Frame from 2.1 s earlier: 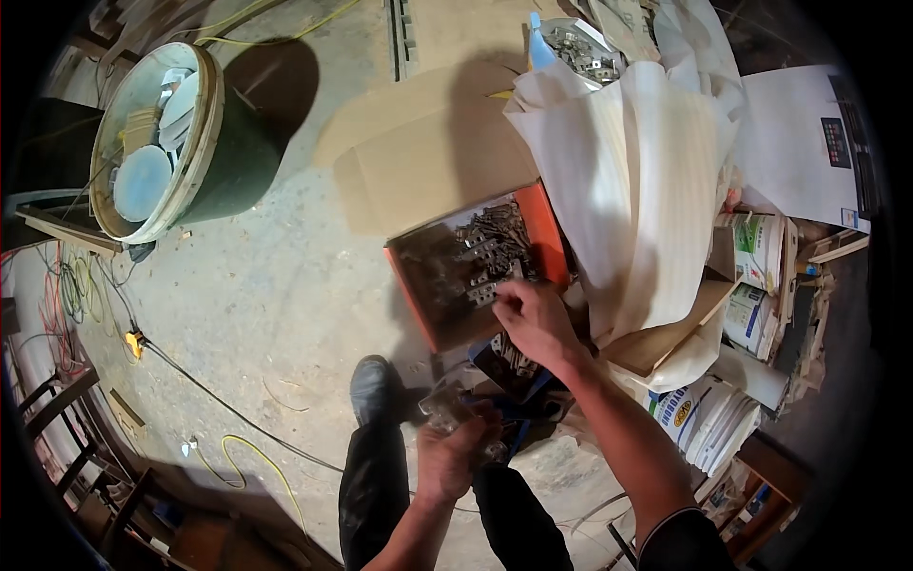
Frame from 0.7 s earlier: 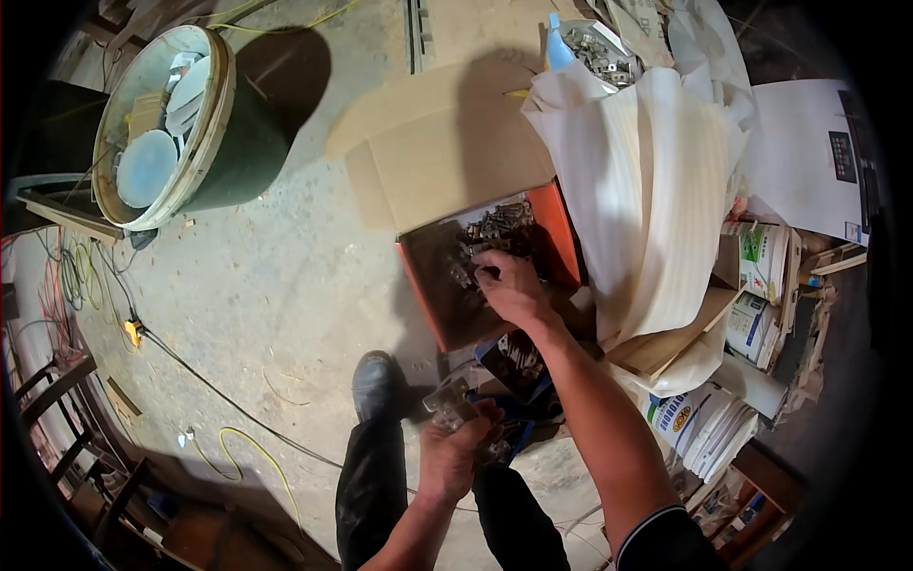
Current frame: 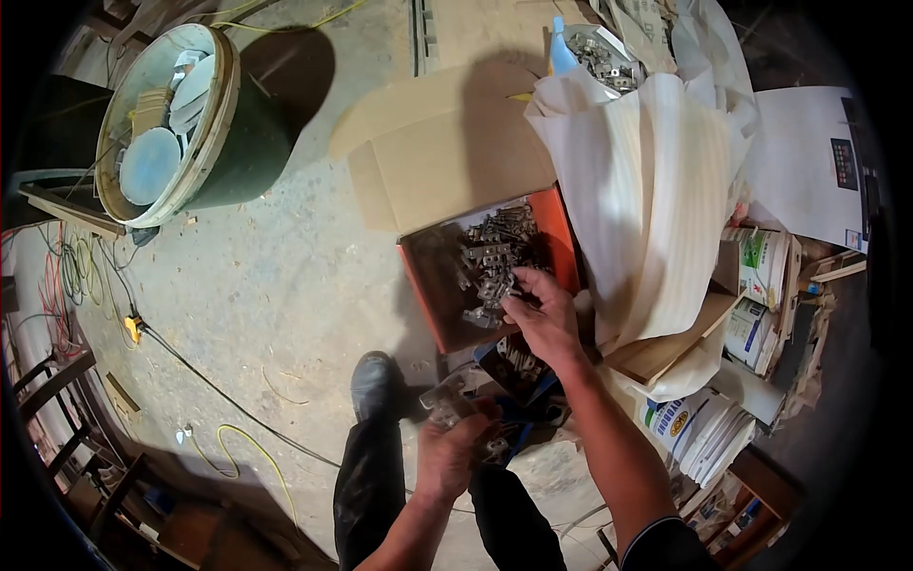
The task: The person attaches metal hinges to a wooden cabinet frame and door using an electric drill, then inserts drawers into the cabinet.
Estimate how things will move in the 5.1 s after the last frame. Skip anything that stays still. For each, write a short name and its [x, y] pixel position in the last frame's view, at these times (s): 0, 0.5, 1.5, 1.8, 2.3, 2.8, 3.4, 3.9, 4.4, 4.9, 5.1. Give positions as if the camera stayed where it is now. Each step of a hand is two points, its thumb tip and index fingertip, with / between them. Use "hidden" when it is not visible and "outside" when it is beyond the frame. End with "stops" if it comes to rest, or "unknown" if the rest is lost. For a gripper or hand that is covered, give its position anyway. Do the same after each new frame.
bunch of metal hinges: [452, 410] [439, 406] [483, 414] [476, 411] [482, 410] [446, 484] hidden hidden hidden hidden hidden
metal hinge: [492, 297] [477, 365] hidden hidden hidden hidden hidden hidden hidden hidden hidden
metal hinge: hidden hidden hidden hidden [518, 266] [560, 402] hidden hidden hidden hidden hidden
left hand: [481, 418]/[484, 402] [460, 414]/[467, 388] [504, 441]/[504, 418] [498, 439]/[500, 416] [503, 429]/[501, 412] [460, 503]/[464, 480] unknown
right hand: [505, 296]/[510, 282] [509, 390]/[520, 398] [522, 276]/[519, 258] [504, 263]/[502, 247] [533, 278]/[540, 266] [584, 412]/[586, 358] unknown

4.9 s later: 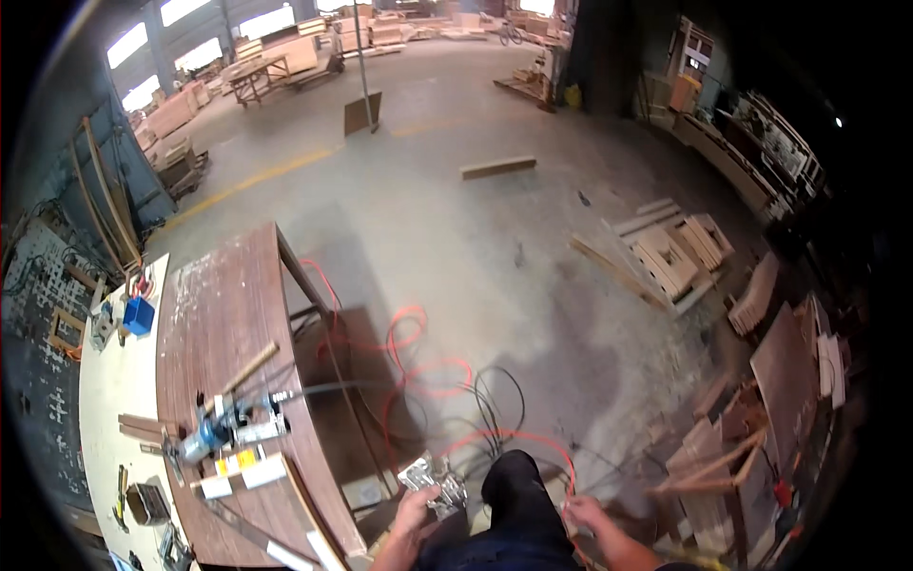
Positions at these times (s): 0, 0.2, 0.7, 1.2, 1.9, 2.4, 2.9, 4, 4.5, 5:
bunch of metal hinges: [432, 485] [426, 411] [436, 214] [378, 143] [320, 99] [314, 80] [299, 64] [302, 55] [304, 48] [300, 46]
left hand: [436, 488]/[442, 475] [432, 412]/[437, 405] [442, 214]/[441, 213] [382, 142]/[383, 147] [325, 95]/[324, 97] [317, 76]/[318, 78] [301, 59]/[303, 60] [304, 56]/[305, 57] [305, 47]/[306, 48] [302, 45]/[302, 46]
right hand: [566, 507]/[564, 508] [572, 463]/[571, 467] [492, 219]/[492, 222] [385, 140]/[382, 147] [323, 97]/[322, 105] [315, 79]/[316, 86] [303, 63]/[304, 68] [303, 51]/[303, 53] [305, 47]/[306, 49] [303, 43]/[302, 45]

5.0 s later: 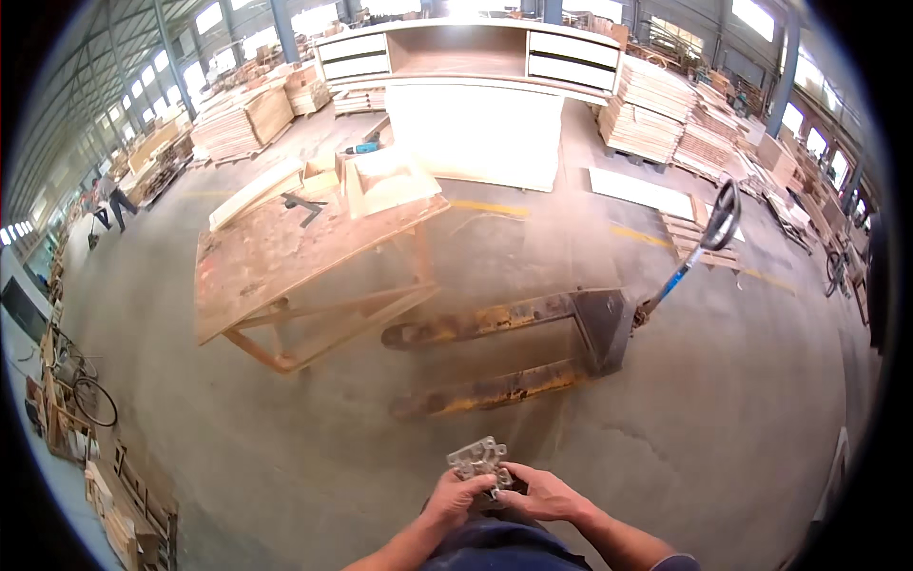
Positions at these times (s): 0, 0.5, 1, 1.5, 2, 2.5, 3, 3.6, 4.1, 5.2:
bunch of metal hinges: [479, 463] [426, 307] [418, 242] [372, 216] [328, 236] [325, 220] [330, 207] stops
metal hinge: hidden hidden hidden hidden hidden hidden [366, 140] [355, 152] [353, 156] [356, 162]
left hand: [491, 479]/[496, 466] [432, 304]/[434, 302] [425, 239]/[424, 237] [376, 208]/[377, 211] [328, 232]/[330, 235] [330, 220]/[329, 228] [376, 155]/[367, 156] [369, 161]/[354, 163] [361, 167]/[358, 168] [361, 173]/[366, 174]
right hand: [501, 495]/[498, 470] [560, 369]/[562, 364] [563, 266]/[562, 266] [565, 208]/[568, 212] [540, 186]/[540, 190] [483, 154]/[482, 158] [380, 134]/[373, 142] [360, 158]/[361, 162] [355, 163]/[361, 165] [358, 166]/[364, 169]

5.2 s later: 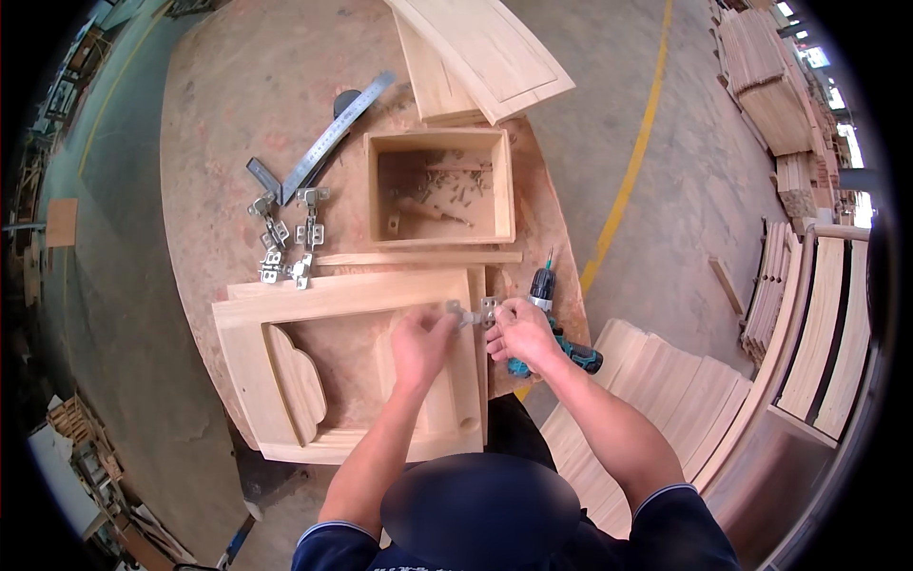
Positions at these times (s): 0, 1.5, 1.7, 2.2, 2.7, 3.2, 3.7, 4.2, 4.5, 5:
teal cordless drill: [544, 328] [531, 333] [535, 331] [552, 339] [589, 382] [576, 392] [558, 388] [537, 363] [529, 358] [499, 343]
small screw: hidden hidden hidden hidden [501, 297] [488, 315] [476, 327] [460, 312] [453, 310] hidden
left hand: [452, 316]/[444, 326] [447, 322]/[442, 329] [439, 305]/[430, 308] [460, 212]/[460, 213] [473, 282]/[478, 281] [469, 302]/[476, 298] [452, 338]/[449, 334] [454, 319]/[445, 327] [456, 319]/[449, 325] [460, 320]/[452, 325]
right hand: [498, 306]/[496, 316] [536, 332]/[546, 312] [558, 365]/[567, 319] [545, 369]/[574, 314] [566, 411]/[592, 361] [556, 418]/[580, 367] [552, 415]/[570, 393] [537, 394]/[551, 369] [537, 388]/[547, 365] [519, 372]/[495, 308]

